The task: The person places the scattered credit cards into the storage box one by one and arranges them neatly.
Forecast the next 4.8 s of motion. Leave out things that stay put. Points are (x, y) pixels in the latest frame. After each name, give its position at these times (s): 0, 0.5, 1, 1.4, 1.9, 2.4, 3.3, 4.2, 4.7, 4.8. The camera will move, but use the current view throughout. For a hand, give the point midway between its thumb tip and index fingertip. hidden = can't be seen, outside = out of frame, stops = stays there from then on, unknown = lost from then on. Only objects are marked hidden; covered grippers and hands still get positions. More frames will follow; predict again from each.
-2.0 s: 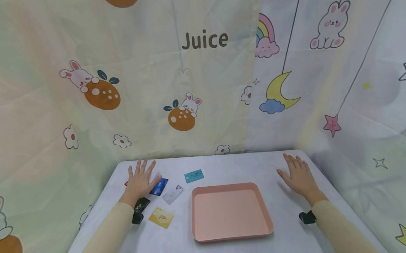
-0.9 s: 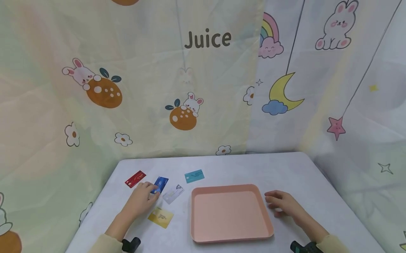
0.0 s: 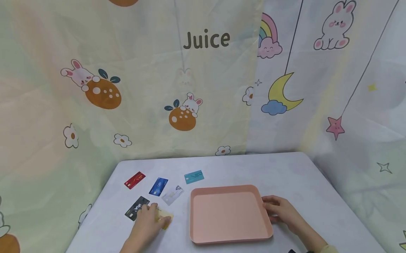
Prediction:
yellow credit card: (163, 219) (163, 219) (164, 218) (164, 218) (164, 212) (165, 206) (173, 208) (185, 212) (191, 214) (193, 215)
left hand: (164, 215) (163, 216) (158, 210) (156, 209) (155, 206) (155, 203) (162, 204) (175, 207) (181, 209) (182, 209)

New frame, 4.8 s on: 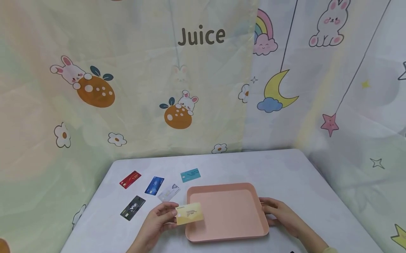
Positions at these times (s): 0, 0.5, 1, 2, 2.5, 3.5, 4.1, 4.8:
yellow credit card: (189, 214) (199, 215) (204, 211) (215, 213) (220, 215) (226, 221) (232, 224) (235, 227)
left hand: (178, 208) (189, 209) (194, 205) (205, 206) (210, 208) (217, 214) (223, 218) (228, 220)

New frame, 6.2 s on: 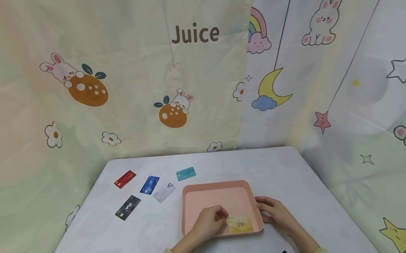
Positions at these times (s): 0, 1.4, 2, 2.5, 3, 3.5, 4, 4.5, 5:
left hand: (228, 221) (223, 212) (189, 193) (177, 198) (156, 200) (141, 203) (128, 207) (125, 211) (124, 213)

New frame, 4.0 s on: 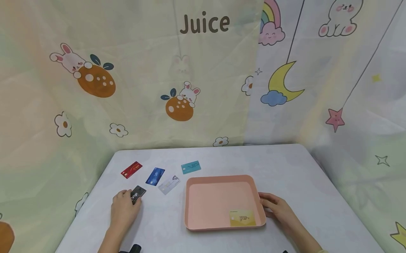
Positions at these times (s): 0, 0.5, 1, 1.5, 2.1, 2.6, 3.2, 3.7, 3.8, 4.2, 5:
black VIP card: (135, 195) (135, 195) (134, 197) (135, 194) (135, 193) (145, 190) (155, 191) (165, 190) (166, 191) (175, 191) (191, 196)
left hand: (134, 197) (131, 201) (130, 203) (128, 197) (127, 193) (136, 191) (147, 191) (155, 190) (157, 190) (166, 190) (183, 194)

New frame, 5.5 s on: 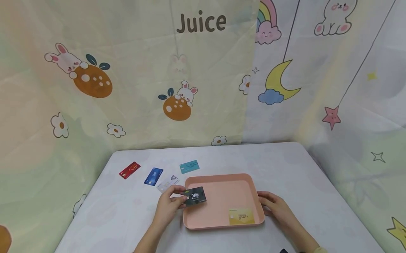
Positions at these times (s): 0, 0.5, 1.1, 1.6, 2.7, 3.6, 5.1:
black VIP card: (194, 196) (199, 196) (204, 196) (207, 199) (217, 198) (227, 200) (237, 201)
left hand: (187, 194) (190, 195) (197, 195) (203, 196) (212, 195) (220, 198) (231, 201)

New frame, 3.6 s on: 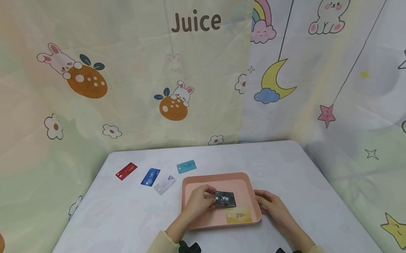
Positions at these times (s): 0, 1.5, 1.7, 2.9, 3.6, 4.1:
black VIP card: (224, 200) (234, 200) stops
left hand: (218, 198) (228, 200) (227, 200) (206, 186) (180, 181) (168, 183)

